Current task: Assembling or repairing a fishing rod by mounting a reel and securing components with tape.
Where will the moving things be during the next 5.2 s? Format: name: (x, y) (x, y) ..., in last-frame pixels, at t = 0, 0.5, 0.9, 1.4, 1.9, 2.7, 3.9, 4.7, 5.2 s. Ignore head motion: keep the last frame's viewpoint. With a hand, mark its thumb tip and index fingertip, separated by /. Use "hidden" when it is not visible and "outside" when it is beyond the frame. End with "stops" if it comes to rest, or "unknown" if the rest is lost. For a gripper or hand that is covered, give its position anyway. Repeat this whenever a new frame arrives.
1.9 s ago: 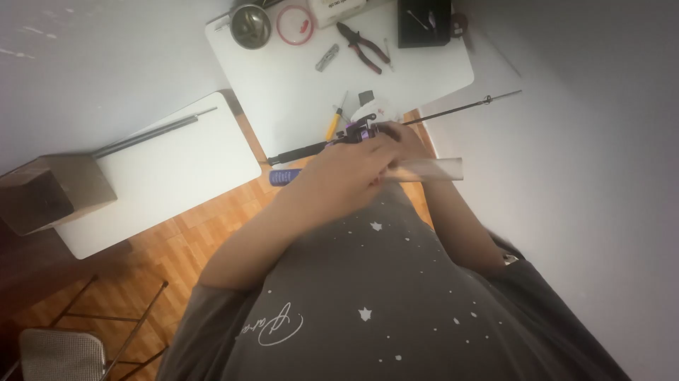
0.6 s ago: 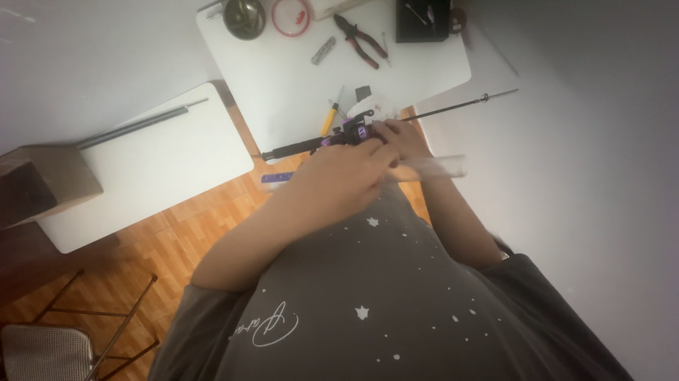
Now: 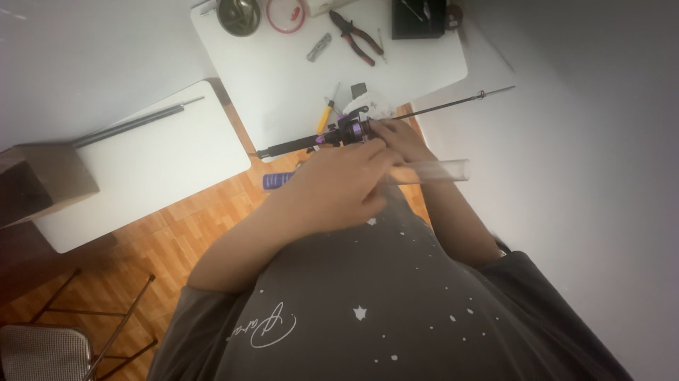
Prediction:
clear plastic tube wound with pink line: (367, 176) (370, 174) (358, 163) (361, 159) (370, 152) (374, 148) (365, 153) (368, 148) (368, 163)
left hand: (376, 193)/(392, 162) (383, 181)/(400, 152) (372, 169)/(372, 144) (370, 166)/(371, 148) (372, 165)/(388, 136) (375, 161)/(389, 134) (371, 162)/(373, 134) (373, 158)/(380, 132) (376, 167)/(384, 146)
right hand: (372, 122)/(367, 137) (372, 141)/(368, 122) (367, 144)/(379, 133) (367, 140)/(377, 126) (373, 133)/(375, 127) (368, 139)/(374, 122) (366, 133)/(370, 129) (365, 141)/(367, 127) (366, 122)/(369, 108)

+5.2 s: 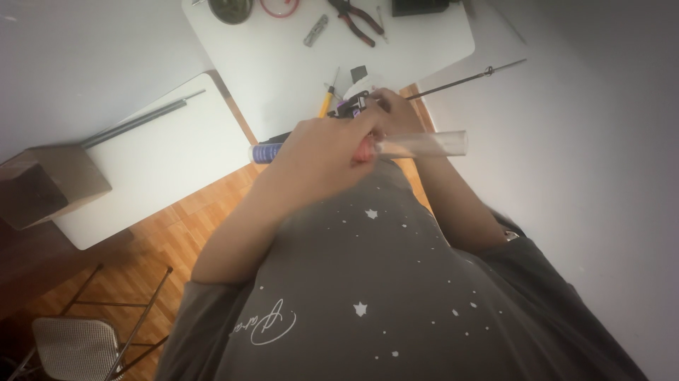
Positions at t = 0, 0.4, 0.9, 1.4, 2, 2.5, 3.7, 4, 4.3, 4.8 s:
clear plastic tube wound with pink line: (362, 149) (362, 150) (357, 154) (355, 149) (352, 155) (348, 156) (349, 153) (353, 153) (355, 148) (359, 151)
left hand: (370, 153)/(378, 131) (372, 159)/(379, 131) (363, 158)/(375, 137) (362, 156)/(373, 130) (360, 163)/(372, 135) (358, 168)/(370, 138) (356, 164)/(366, 138) (360, 164)/(364, 139) (366, 153)/(366, 120) (370, 162)/(376, 133)
right hand: (366, 109)/(369, 94) (369, 129)/(371, 114) (374, 127)/(369, 112) (371, 142)/(375, 110) (380, 132)/(371, 116) (380, 133)/(374, 117) (377, 112)/(374, 118) (375, 109)/(371, 103) (365, 137)/(370, 107) (375, 110)/(378, 104)

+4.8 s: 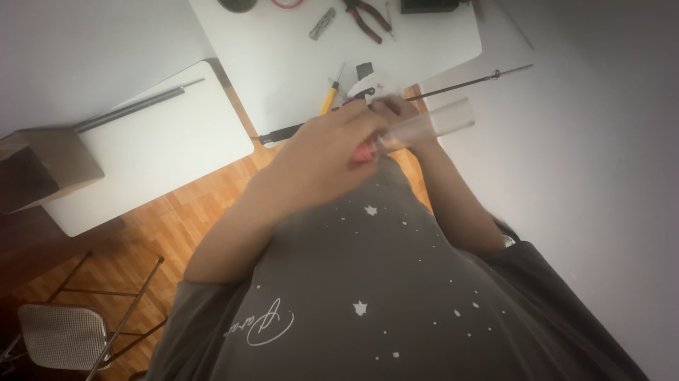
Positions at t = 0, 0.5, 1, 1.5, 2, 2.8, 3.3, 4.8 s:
clear plastic tube wound with pink line: (364, 149) (367, 143) (368, 145) (370, 146) (374, 149) (362, 139) (364, 135) (372, 133)
left hand: (375, 161)/(382, 131) (366, 160)/(386, 120) (369, 165)/(385, 126) (369, 166)/(387, 131) (374, 169)/(387, 127) (360, 153)/(369, 127) (365, 152)/(377, 115) (372, 153)/(382, 115)
right hand: (376, 108)/(378, 101) (372, 127)/(374, 98) (371, 110)/(376, 91) (372, 138)/(370, 105) (364, 149)/(364, 103) (367, 120)/(366, 114) (360, 135)/(364, 105) (371, 123)/(375, 114)

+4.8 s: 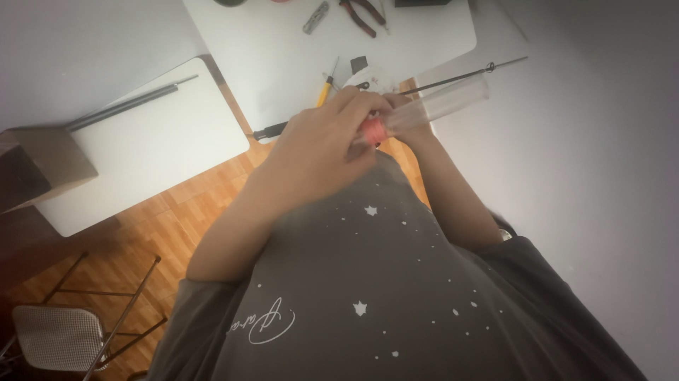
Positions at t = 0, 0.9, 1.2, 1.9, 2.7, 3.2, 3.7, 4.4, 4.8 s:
right hand: (370, 119)/(374, 110) (368, 118)/(365, 104) (376, 111)/(374, 104) (378, 115)/(378, 109) (381, 79)/(389, 68) (379, 115)/(385, 105) (374, 109)/(368, 100) (375, 89)/(386, 84) (368, 80)/(386, 84)

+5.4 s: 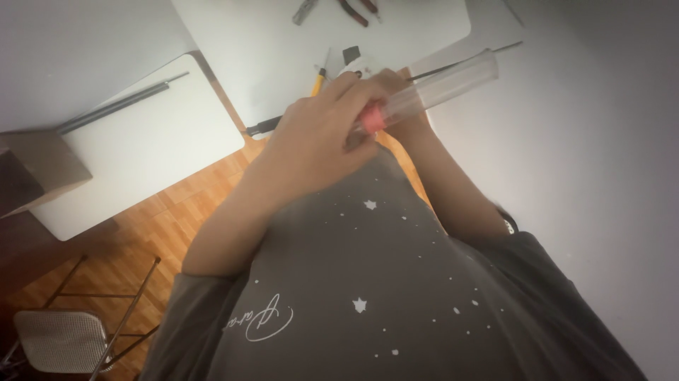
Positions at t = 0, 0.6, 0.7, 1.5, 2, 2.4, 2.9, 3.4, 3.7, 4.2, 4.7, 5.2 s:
clear plastic tube wound with pink line: (371, 117) (379, 122) (377, 122) (373, 126) (369, 135) (366, 130) (361, 125) (363, 130) (361, 128) (357, 141) (359, 145) (357, 154)
left hand: (369, 140)/(378, 99) (377, 146)/(388, 102) (374, 145)/(384, 103) (368, 142)/(380, 110) (366, 147)/(377, 117) (360, 146)/(381, 108) (358, 138)/(376, 102) (358, 140)/(372, 110) (359, 138)/(368, 110) (359, 152)/(369, 126) (364, 154)/(376, 129) (364, 162)/(381, 123)
right hand: (358, 102)/(366, 94) (356, 112)/(357, 94) (359, 112)/(362, 86) (356, 125)/(356, 85) (355, 130)/(356, 94) (362, 93)/(361, 81) (367, 112)/(364, 94) (363, 101)/(363, 85) (366, 119)/(365, 94) (365, 97)/(364, 85) (365, 112)/(366, 97) (365, 113)/(367, 88)

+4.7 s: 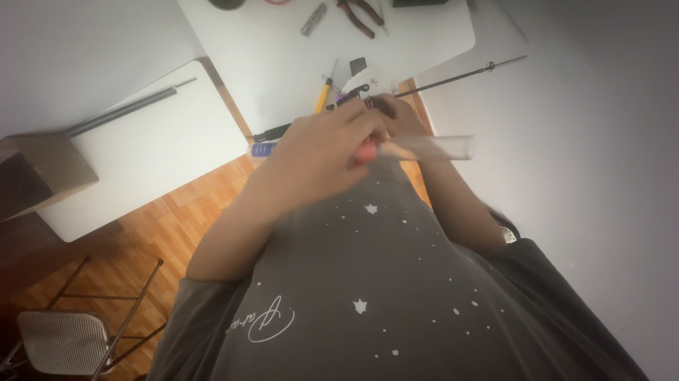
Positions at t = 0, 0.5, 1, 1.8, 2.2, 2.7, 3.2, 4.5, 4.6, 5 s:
clear plastic tube wound with pink line: (362, 150) (360, 159) (364, 163) (371, 161) (370, 156) (369, 159) (367, 150) (364, 167) (365, 164) (374, 159)
left hand: (366, 159)/(378, 135) (366, 167)/(383, 129) (370, 171)/(375, 151) (369, 178)/(375, 152) (367, 173)/(381, 141) (368, 167)/(376, 148) (371, 172)/(376, 143) (368, 183)/(373, 157) (368, 182)/(376, 150) (370, 176)/(382, 144)
right hand: (367, 119)/(368, 103) (367, 120)/(369, 95) (373, 99)/(372, 92) (373, 103)/(374, 106) (377, 108)/(368, 92) (377, 97)/(373, 100) (372, 108)/(362, 100) (376, 111)/(368, 94) (376, 117)/(368, 96) (377, 105)/(370, 94)

